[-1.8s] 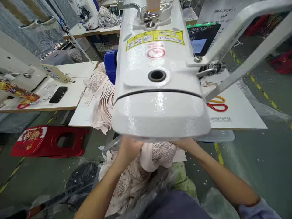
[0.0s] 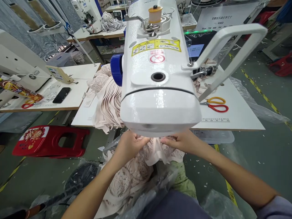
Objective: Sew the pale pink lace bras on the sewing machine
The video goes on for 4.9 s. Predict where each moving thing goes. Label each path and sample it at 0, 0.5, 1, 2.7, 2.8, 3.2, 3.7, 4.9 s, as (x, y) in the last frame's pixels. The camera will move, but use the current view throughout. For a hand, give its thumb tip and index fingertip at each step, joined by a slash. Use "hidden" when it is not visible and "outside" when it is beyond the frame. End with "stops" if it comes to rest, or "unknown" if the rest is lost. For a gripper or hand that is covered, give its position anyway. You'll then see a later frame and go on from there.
pale pink lace bra: (160, 152) (160, 151) (160, 151) (160, 153) (160, 153) (161, 150) (162, 147) (168, 150)
pale pink lace bra: (127, 179) (127, 179) (127, 179) (127, 179) (127, 179) (127, 179) (127, 179) (116, 181)
left hand: (149, 137)/(140, 145) (143, 131)/(136, 135) (142, 129)/(136, 133) (143, 132)/(141, 137) (143, 132)/(140, 138) (138, 133)/(137, 133) (164, 164)/(153, 143) (108, 185)/(105, 196)
right hand: (161, 140)/(168, 145) (159, 135)/(166, 138) (166, 136)/(157, 129) unknown

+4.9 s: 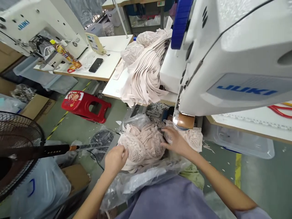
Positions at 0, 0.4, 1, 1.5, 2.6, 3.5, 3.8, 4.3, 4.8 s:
pale pink lace bra: (138, 146) (147, 152) (227, 170) (207, 130) (203, 126) (264, 141) (231, 179) (206, 124) (206, 124)
left hand: (128, 149)/(124, 155) (139, 144)/(132, 153) (196, 151)/(186, 154) (177, 117)/(167, 121) (181, 113)/(178, 114) (209, 160)/(222, 152) (205, 173)/(194, 164) (183, 118)/(174, 122) (174, 110)/(171, 107)
right hand: (162, 142)/(162, 130) (149, 163)/(152, 157) (215, 173)/(202, 147) (193, 119)/(202, 132) unknown

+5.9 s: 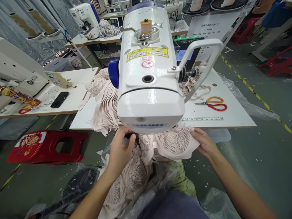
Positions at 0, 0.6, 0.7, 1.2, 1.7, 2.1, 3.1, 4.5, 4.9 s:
pale pink lace bra: (168, 145) (158, 149) (155, 146) (155, 146) (159, 149) (162, 152) (201, 164) stops
left hand: (133, 135)/(134, 133) (147, 138)/(143, 148) (145, 134)/(141, 141) (138, 132)/(137, 135) (158, 167)/(150, 147) (152, 154)/(154, 144) unknown
right hand: (190, 131)/(187, 131) (156, 139)/(165, 148) (155, 135)/(164, 144) (155, 134)/(165, 140) (169, 142)/(178, 148) (172, 144)/(178, 152) (157, 148)/(159, 144) (166, 120)/(165, 127) (171, 137)/(172, 139)

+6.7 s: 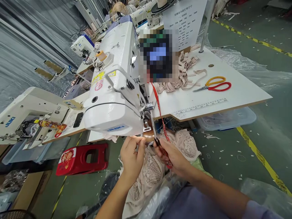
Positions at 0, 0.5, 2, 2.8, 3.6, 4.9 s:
thread snips on red ribbon: (158, 144) (159, 145) (189, 149) (160, 146) hidden hidden
left hand: (143, 140)/(145, 144) (140, 137)/(141, 142) (155, 151)/(158, 147) (150, 140)/(151, 146) (143, 133)/(145, 142) (142, 132)/(141, 141)
right hand: (158, 140)/(154, 148) (160, 139)/(155, 147) (178, 155)/(186, 155) (161, 137)/(161, 147) (185, 138)/(185, 133) (171, 134)/(167, 132)

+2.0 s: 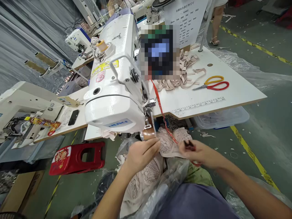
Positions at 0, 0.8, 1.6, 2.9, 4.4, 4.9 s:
pale pink lace bra: (145, 176) (145, 176) (145, 176) (145, 176) (138, 178) (158, 179)
thread snips on red ribbon: (189, 146) (160, 143) hidden hidden hidden hidden
left hand: (155, 148)/(159, 144) (151, 138)/(151, 144) (143, 131)/(144, 140) (142, 130)/(141, 139) unknown
right hand: (178, 152)/(186, 153) (162, 135)/(162, 145) (184, 136)/(184, 131) (170, 131)/(167, 130) (146, 155)/(148, 155) unknown

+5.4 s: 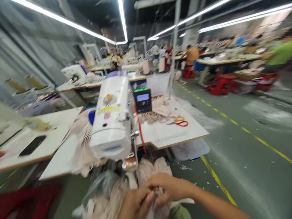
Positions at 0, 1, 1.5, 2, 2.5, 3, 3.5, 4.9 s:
pale pink lace bra: (157, 201) (137, 175) (140, 178) (142, 183) (143, 189) (136, 173) (136, 172) (152, 197)
right hand: (153, 209)/(146, 186) (136, 159)/(138, 161) (151, 179)/(149, 187) unknown

